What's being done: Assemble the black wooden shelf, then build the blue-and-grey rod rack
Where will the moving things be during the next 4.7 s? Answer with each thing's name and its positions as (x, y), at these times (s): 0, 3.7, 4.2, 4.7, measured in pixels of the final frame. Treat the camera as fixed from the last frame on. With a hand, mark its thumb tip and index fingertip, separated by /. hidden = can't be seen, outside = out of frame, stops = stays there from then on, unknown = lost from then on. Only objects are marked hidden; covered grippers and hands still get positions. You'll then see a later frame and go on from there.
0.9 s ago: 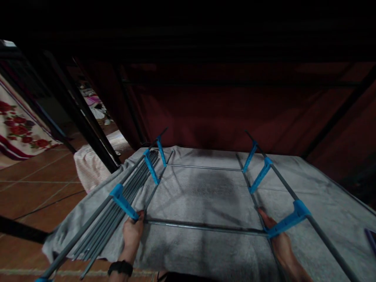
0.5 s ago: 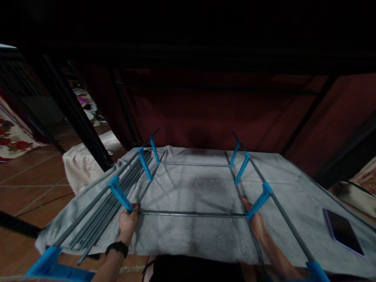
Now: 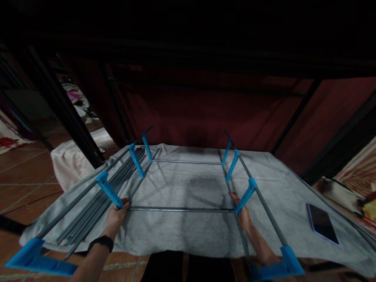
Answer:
blue-and-grey rack frame: (182, 209) (186, 156) (183, 171) (179, 195)
left hand: (130, 203)/(127, 202) (154, 162)/(153, 162) unknown
right hand: (236, 199)/(232, 195) (225, 165)/(228, 167) unknown

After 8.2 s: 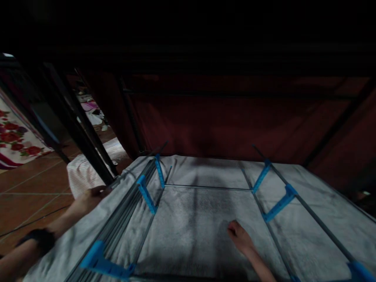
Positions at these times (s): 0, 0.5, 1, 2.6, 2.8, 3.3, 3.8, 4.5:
blue-and-grey rack frame: (207, 235) (207, 235) (207, 235) (216, 208) (217, 209) (208, 217) (213, 214) (215, 206)
grey metal rod: (112, 185) (169, 162) (191, 169) hidden (200, 167) (205, 175) (206, 164) (202, 159)
left hand: (112, 187)/(110, 193) (183, 164)/(182, 162) (212, 169)/(214, 166) unknown
right hand: (228, 231)/(229, 233) (237, 180)/(239, 174) (241, 164)/(243, 163) (263, 167)/(263, 162) (264, 167)/(264, 163) (264, 168)/(267, 164) (264, 168)/(265, 164) (262, 167)/(262, 163)

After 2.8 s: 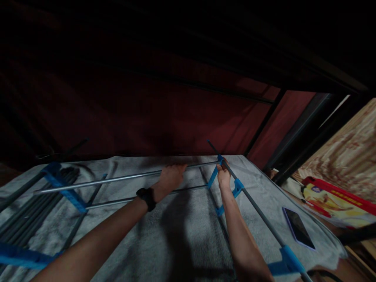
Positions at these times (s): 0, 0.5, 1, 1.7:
blue-and-grey rack frame: (162, 235) (158, 245) (160, 239) (158, 233)
grey metal rod: (144, 175) (152, 185) (154, 169) (147, 164)
left hand: (181, 171)/(186, 168) (196, 174)/(199, 172) (198, 170)/(202, 168) (197, 167)/(200, 168)

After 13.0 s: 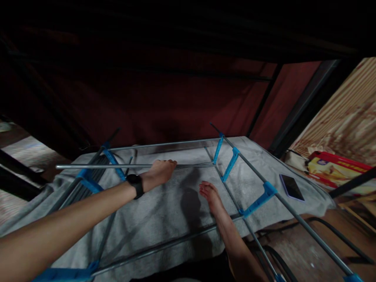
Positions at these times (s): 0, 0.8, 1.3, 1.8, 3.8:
grey metal rod: hidden (160, 180) (176, 181) (176, 184) (163, 166)

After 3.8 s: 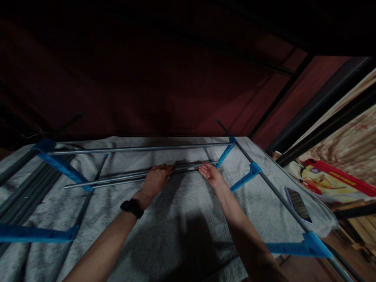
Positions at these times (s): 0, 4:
grey metal rod: (150, 175) (158, 169)
right hand: (205, 165)/(204, 163) (219, 169)/(224, 161)

